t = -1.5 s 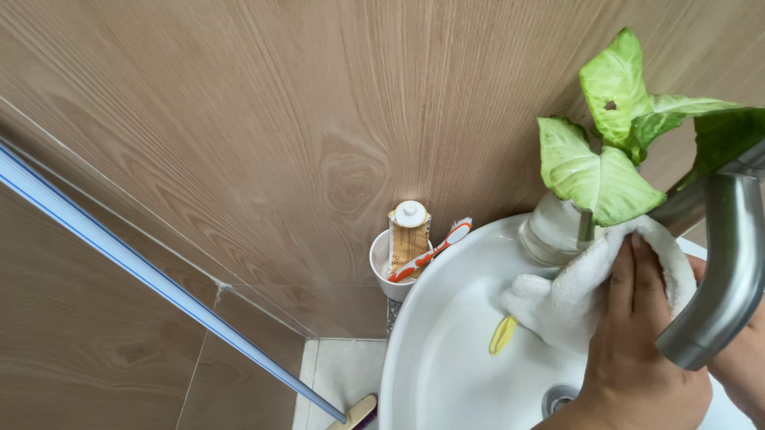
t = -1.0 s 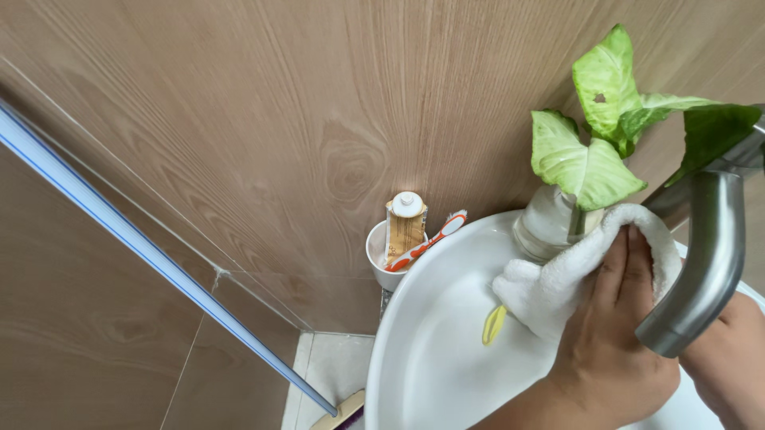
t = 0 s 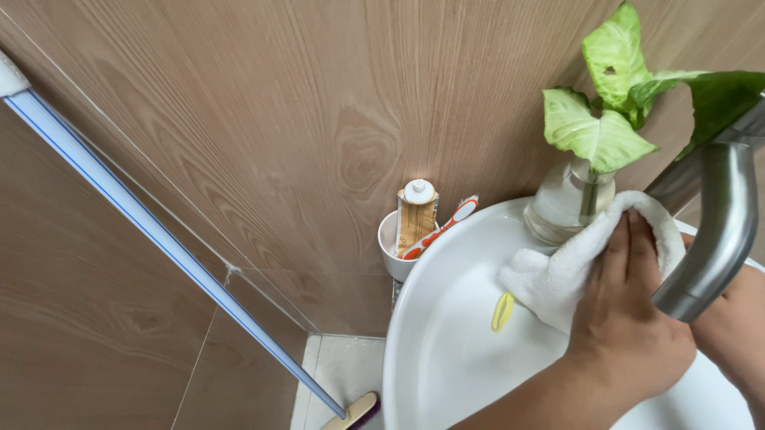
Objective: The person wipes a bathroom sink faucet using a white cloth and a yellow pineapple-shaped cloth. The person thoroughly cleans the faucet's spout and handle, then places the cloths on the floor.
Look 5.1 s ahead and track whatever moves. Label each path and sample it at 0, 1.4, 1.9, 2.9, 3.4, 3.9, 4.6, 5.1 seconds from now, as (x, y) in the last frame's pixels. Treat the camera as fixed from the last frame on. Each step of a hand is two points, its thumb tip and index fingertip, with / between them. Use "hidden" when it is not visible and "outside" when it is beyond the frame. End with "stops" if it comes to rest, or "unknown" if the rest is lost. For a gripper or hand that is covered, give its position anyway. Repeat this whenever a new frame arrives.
white and yellow pineapple cloth: (574, 265) (601, 258) (595, 281) (591, 274) (605, 263) (608, 262) (613, 257) (611, 268)
left hand: (675, 305)/(627, 215) (711, 303)/(681, 228) (717, 323)/(650, 241) (702, 312)/(653, 241) (724, 302)/(684, 231) (728, 294)/(695, 218) (733, 298)/(713, 219) (733, 298)/(707, 228)
right hand: (669, 270)/(661, 245) (692, 282)/(684, 292) (681, 305)/(678, 294) (670, 300)/(682, 302) (670, 287)/(674, 289) (679, 287)/(669, 289) (685, 287)/(684, 292) (672, 292)/(679, 296)

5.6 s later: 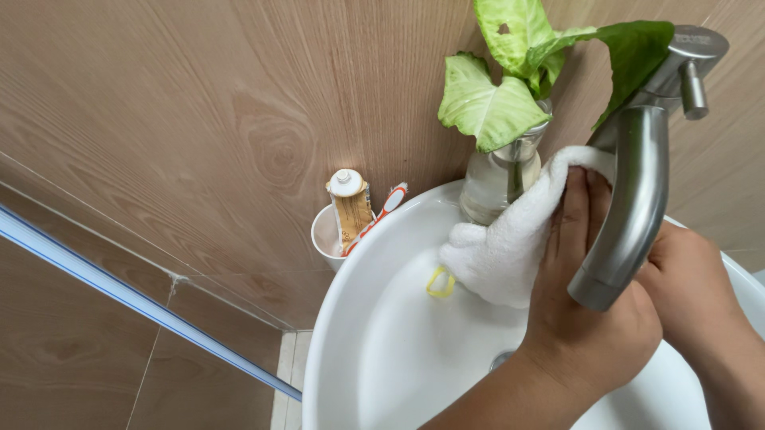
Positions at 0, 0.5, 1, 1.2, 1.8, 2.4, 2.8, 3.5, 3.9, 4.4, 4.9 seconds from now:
white and yellow pineapple cloth: (519, 239) (526, 241) (533, 254) (535, 267) (554, 279) (604, 286) (632, 284) (667, 294) (649, 292) (642, 278) (629, 287)
left hand: (627, 260)/(603, 184) (634, 277)/(604, 199) (633, 289)/(623, 206) (644, 301)/(619, 206) (688, 286)/(628, 195) (704, 270)/(623, 190) (734, 265)/(644, 174) outside/(675, 180) (741, 279)/(660, 183) (755, 267)/(649, 183) (727, 262)/(627, 177)
right hand: (609, 247)/(616, 254) (613, 255)/(623, 257) (609, 246)/(613, 255) (600, 257)/(597, 243) (614, 239)/(599, 226) (626, 237)/(602, 210) (636, 226)/(608, 207) (660, 239)/(641, 208) (632, 241)/(620, 216) (626, 249)/(609, 212) (613, 245)/(595, 211)

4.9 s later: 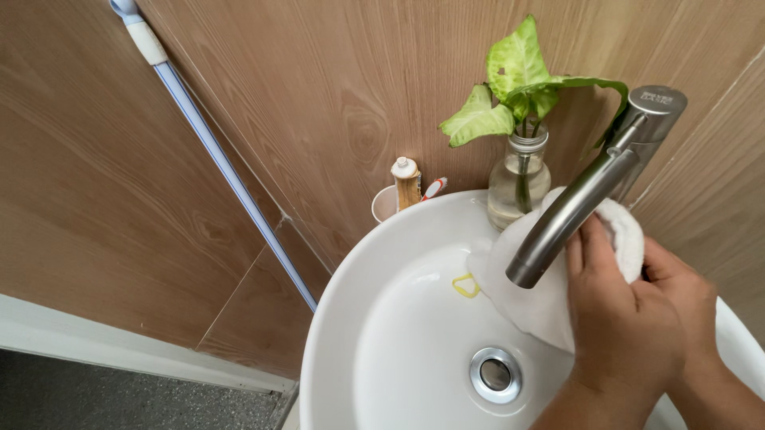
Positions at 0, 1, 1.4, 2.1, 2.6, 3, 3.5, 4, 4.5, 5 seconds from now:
white and yellow pineapple cloth: (553, 275) (601, 255) (662, 245) (677, 245) (679, 245) (662, 252) (630, 260) (623, 252) (662, 255) (708, 251)
left hand: (631, 273)/(584, 193) (681, 263)/(600, 187) (747, 264)/(665, 177) (755, 252)/(675, 172) outside/(685, 180) (740, 268)/(663, 183) (717, 277)/(631, 190) (701, 253)/(616, 183) (736, 211)/(641, 180) outside/(678, 164)
right hand: (605, 275)/(604, 242) (632, 221)/(610, 211) (629, 232)/(621, 200) (638, 228)/(623, 202) (634, 227)/(620, 206) (628, 224)/(613, 207) (619, 212)/(604, 201) (630, 209)/(617, 190) (637, 210)/(614, 189) (670, 194)/(633, 170)

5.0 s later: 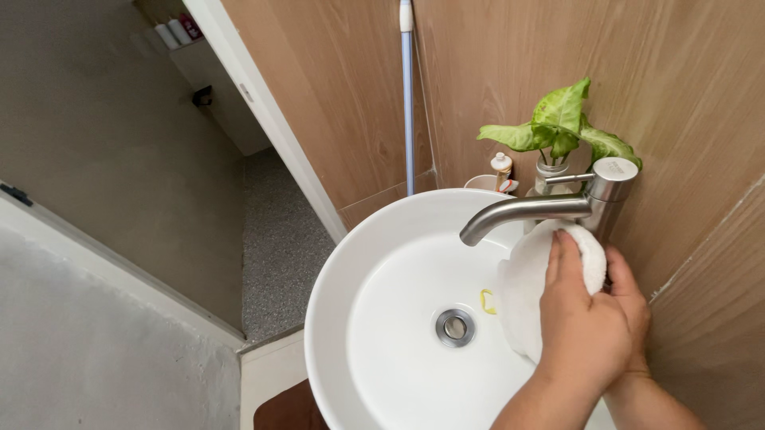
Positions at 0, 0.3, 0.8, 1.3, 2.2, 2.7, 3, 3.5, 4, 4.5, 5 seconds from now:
white and yellow pineapple cloth: (533, 281) (533, 286) (536, 284) (530, 285) (530, 288) (543, 284) (546, 285) (554, 291) (554, 292) (558, 289) (573, 260)
left hand: (589, 289)/(562, 224) (591, 300)/(563, 234) (599, 288)/(566, 227) (595, 274)/(557, 223) (591, 279)/(557, 233) (602, 281)/(570, 232) (618, 282)/(560, 232) (616, 299)/(576, 240) (607, 287)/(578, 244) (616, 269)/(591, 230) (583, 265)/(586, 240)
right hand: (591, 269)/(589, 242) (581, 279)/(584, 252) (590, 276)/(583, 252) (589, 274)/(580, 249) (592, 258)/(582, 235) (599, 255)/(577, 239) (593, 261)/(581, 242) (589, 259)/(575, 238) (587, 259)/(573, 240) (585, 261)/(577, 238) (592, 264)/(593, 246)

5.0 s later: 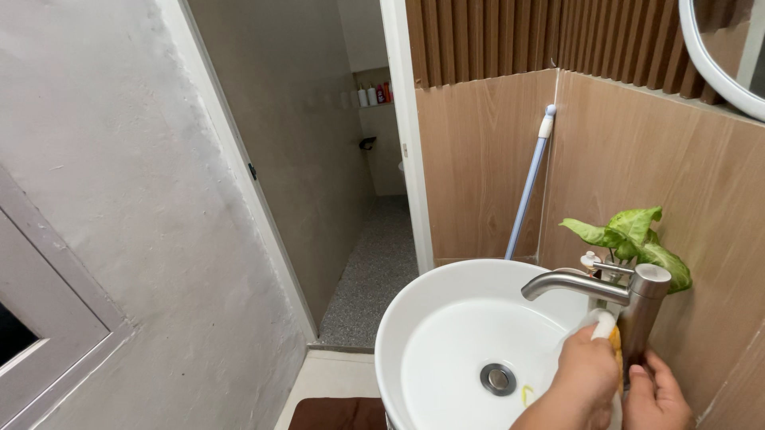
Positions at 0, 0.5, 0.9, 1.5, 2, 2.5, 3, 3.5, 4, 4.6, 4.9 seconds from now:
white and yellow pineapple cloth: (601, 334) (587, 332) (586, 333) (583, 332) (602, 342) (606, 346) (586, 341) (599, 345) (613, 341) (618, 342) (604, 342)
left hand: (607, 338)/(620, 325) (551, 300)/(570, 292) (550, 305)/(570, 298) (546, 303)/(568, 296) (564, 308)/(578, 301) (577, 312)/(589, 301) (548, 308)/(567, 301) (559, 311)/(579, 304) (574, 310)/(592, 301) (574, 310)/(587, 300) (565, 312)/(584, 306)
right hand: (635, 366)/(644, 353) (638, 367)/(643, 355) (642, 368)/(648, 356) (640, 368)/(649, 356) (632, 370)/(641, 350) (611, 383)/(631, 352) (628, 365)/(634, 348) (610, 381)/(631, 348) stops

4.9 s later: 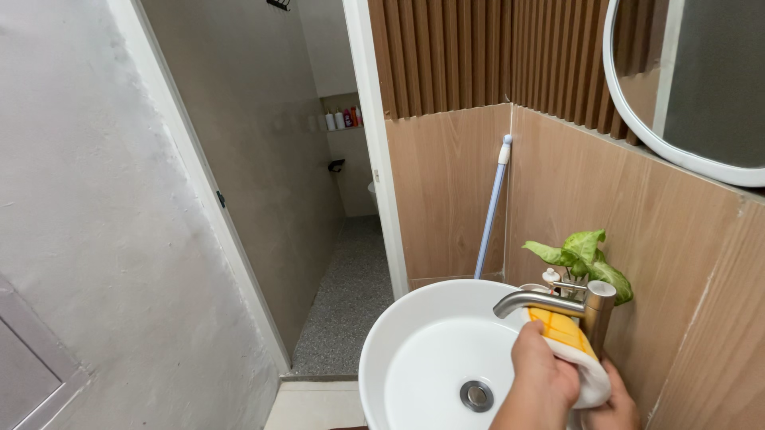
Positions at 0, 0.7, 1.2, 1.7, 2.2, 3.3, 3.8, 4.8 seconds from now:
white and yellow pineapple cloth: (571, 346) (584, 349) (595, 349) (593, 347) (579, 345) (558, 341) (552, 338) (577, 344)
left hand: (536, 322)/(552, 314) (555, 327)/(565, 317) (560, 329)/(570, 320) (565, 326)/(572, 324) (547, 319)/(562, 314) (532, 316)/(545, 310) (521, 311)/(531, 307) (545, 318)/(556, 314)
right hand: (580, 385)/(594, 351) (579, 375)/(593, 341) (579, 374)/(593, 341) (578, 373)/(592, 340) (578, 373)/(593, 341) (580, 372)/(595, 341) (583, 371)/(597, 342) (583, 366)/(594, 340)

